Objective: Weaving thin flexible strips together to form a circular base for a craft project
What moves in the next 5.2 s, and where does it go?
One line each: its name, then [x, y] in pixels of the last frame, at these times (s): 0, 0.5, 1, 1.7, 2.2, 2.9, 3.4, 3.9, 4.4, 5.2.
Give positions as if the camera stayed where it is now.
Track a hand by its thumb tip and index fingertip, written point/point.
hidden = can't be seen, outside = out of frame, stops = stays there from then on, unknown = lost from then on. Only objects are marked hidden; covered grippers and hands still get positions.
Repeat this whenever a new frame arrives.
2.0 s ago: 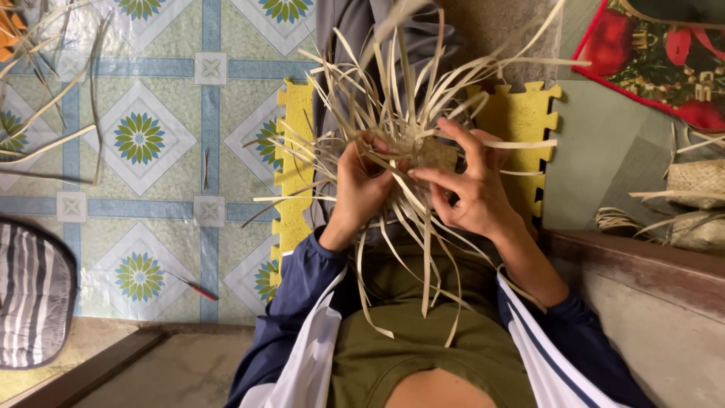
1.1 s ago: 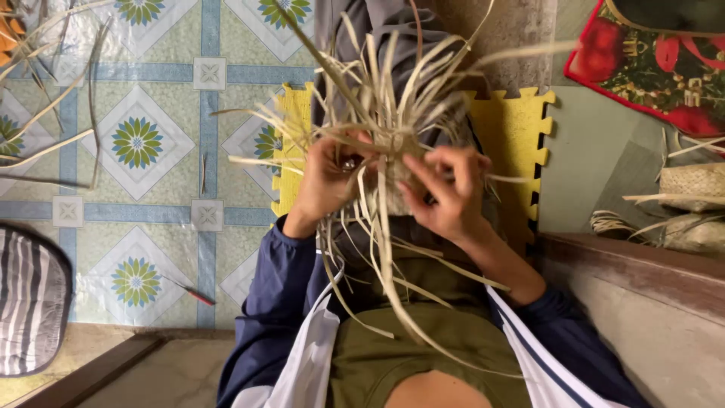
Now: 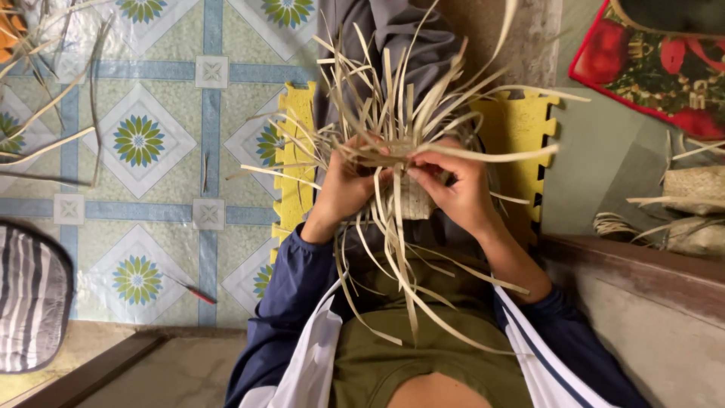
left hand: [404, 173]/[393, 148] [411, 166]/[394, 134] [417, 174]/[401, 160] [411, 180]/[391, 179] [414, 178]/[407, 164] [397, 180]/[390, 182] [385, 187]/[376, 191] [395, 170]/[379, 174] [412, 181]/[400, 173] [405, 168]/[400, 155]
right hand: [404, 169]/[409, 158] [404, 182]/[402, 179] [425, 191]/[425, 193] [418, 179]/[419, 173] [409, 169]/[401, 168] [390, 160]/[396, 160] [391, 164]/[394, 164] [393, 185]/[390, 184] [401, 166]/[403, 166] [414, 185]/[406, 184]

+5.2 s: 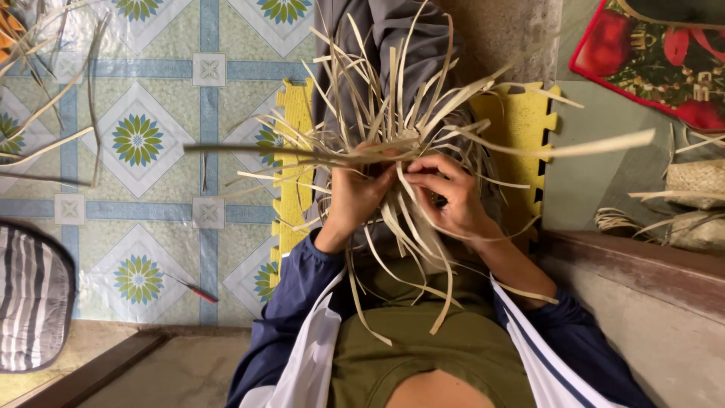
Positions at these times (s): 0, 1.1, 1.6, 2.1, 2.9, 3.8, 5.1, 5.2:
left hand: [403, 165]/[397, 152] [414, 164]/[397, 144] [404, 171]/[385, 147] [414, 171]/[392, 150] [415, 166]/[406, 150] [394, 169]/[388, 175] [398, 169]/[391, 164] [399, 177]/[397, 170]
right hand: [412, 182]/[404, 181] [418, 185]/[410, 184] [465, 98]/[462, 111] [416, 175]/[409, 161] [414, 167]/[405, 159] [394, 160]/[392, 151] [407, 172]/[402, 170] [408, 160]/[407, 160]

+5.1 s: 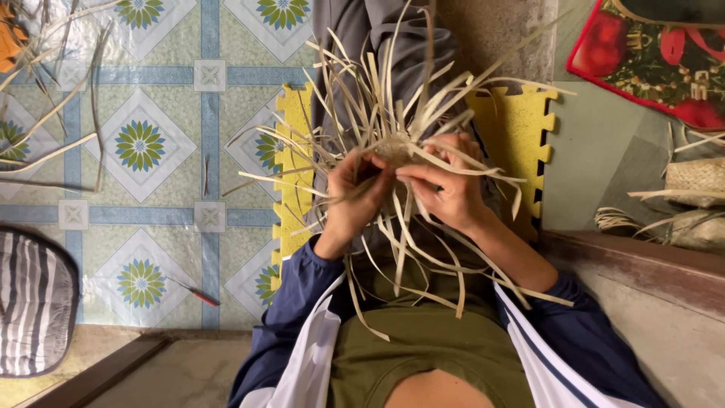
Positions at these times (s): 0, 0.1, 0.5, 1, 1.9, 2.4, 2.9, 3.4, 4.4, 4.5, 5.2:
partly woven straw basket with loose strips: [395, 163] [398, 160] [397, 158] [405, 162] [406, 167] [395, 80] [396, 158] [396, 168] [393, 165] [393, 168] [393, 174]
left hand: [398, 170]/[391, 165] [399, 178]/[397, 171] [406, 171]/[400, 158] [409, 168]/[399, 152] [412, 168]/[401, 157] [385, 75]/[395, 78] [408, 181]/[400, 176] [416, 173]/[396, 157] [393, 167]/[387, 164] [390, 169]/[389, 166] [380, 169]/[375, 172]
right hand: [407, 173]/[402, 171] [408, 161]/[407, 161] [409, 162]/[411, 151] [410, 177]/[411, 176] [418, 181]/[415, 183] [444, 177]/[436, 177] [403, 184]/[389, 180] [408, 179]/[403, 169] [395, 159]/[396, 155] [391, 155]/[396, 153] [392, 181]/[392, 181]

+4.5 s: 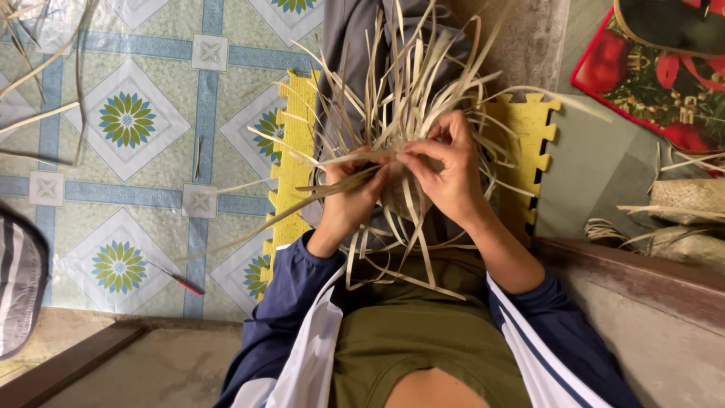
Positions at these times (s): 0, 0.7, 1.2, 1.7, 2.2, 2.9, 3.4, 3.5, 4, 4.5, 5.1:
left hand: [403, 165]/[401, 163] [390, 165]/[384, 168] [398, 166]/[385, 158] [403, 176]/[387, 159] [401, 171]/[379, 156] [418, 181]/[399, 163] [417, 176]/[394, 154] [408, 176]/[389, 153] [420, 177]/[406, 170] [420, 173]/[411, 162] [407, 162]/[401, 158]
right hand: [403, 152]/[408, 150] [402, 177]/[402, 177] [406, 190]/[400, 182] [413, 158]/[412, 160] [412, 167]/[422, 173] [427, 161]/[426, 167] [427, 161]/[426, 160] [432, 169]/[432, 172] [424, 177]/[431, 178] [426, 167]/[430, 165] [421, 161]/[415, 153]

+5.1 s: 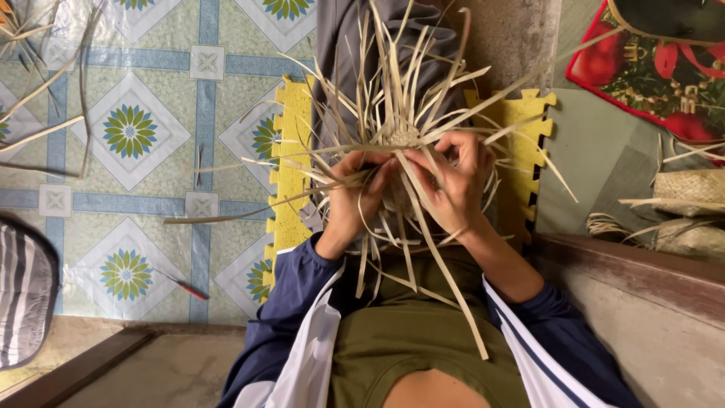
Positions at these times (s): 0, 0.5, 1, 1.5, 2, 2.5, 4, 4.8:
partly woven straw basket with loose strips: [400, 156] [397, 157] [398, 159] [398, 161] [405, 163] [405, 162] [401, 165] [403, 171]
left hand: [400, 162]/[395, 158] [392, 162]/[386, 164] [392, 166]/[386, 165] [401, 179]/[393, 170] [410, 174]/[385, 158] [408, 168]/[383, 153] [413, 168]/[385, 139] [392, 171]/[390, 167]
right hand: [414, 160]/[407, 153] [399, 163]/[398, 167] [406, 188]/[398, 181] [408, 152]/[407, 154] [413, 157]/[420, 145] [411, 182]/[407, 181] [384, 199]/[390, 140] [391, 199]/[391, 137]

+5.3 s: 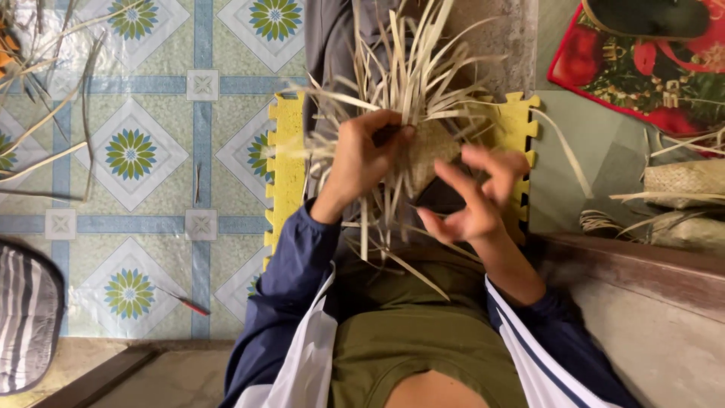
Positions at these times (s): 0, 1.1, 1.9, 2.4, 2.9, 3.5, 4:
partly woven straw basket with loose strips: [419, 153] [401, 174] [400, 182] [400, 180] [393, 178] stops
left hand: [413, 135]/[410, 132] [402, 189]/[383, 184] [408, 188]/[400, 177] [393, 177]/[389, 173] [383, 178]/[379, 177] [383, 178]/[378, 180] [392, 178]/[379, 175]
right hand: [418, 216]/[437, 168] [410, 185]/[406, 175] [418, 177]/[403, 159] [397, 162]/[413, 153] [388, 165]/[395, 163] [395, 192]/[392, 192] [402, 188]/[400, 191]

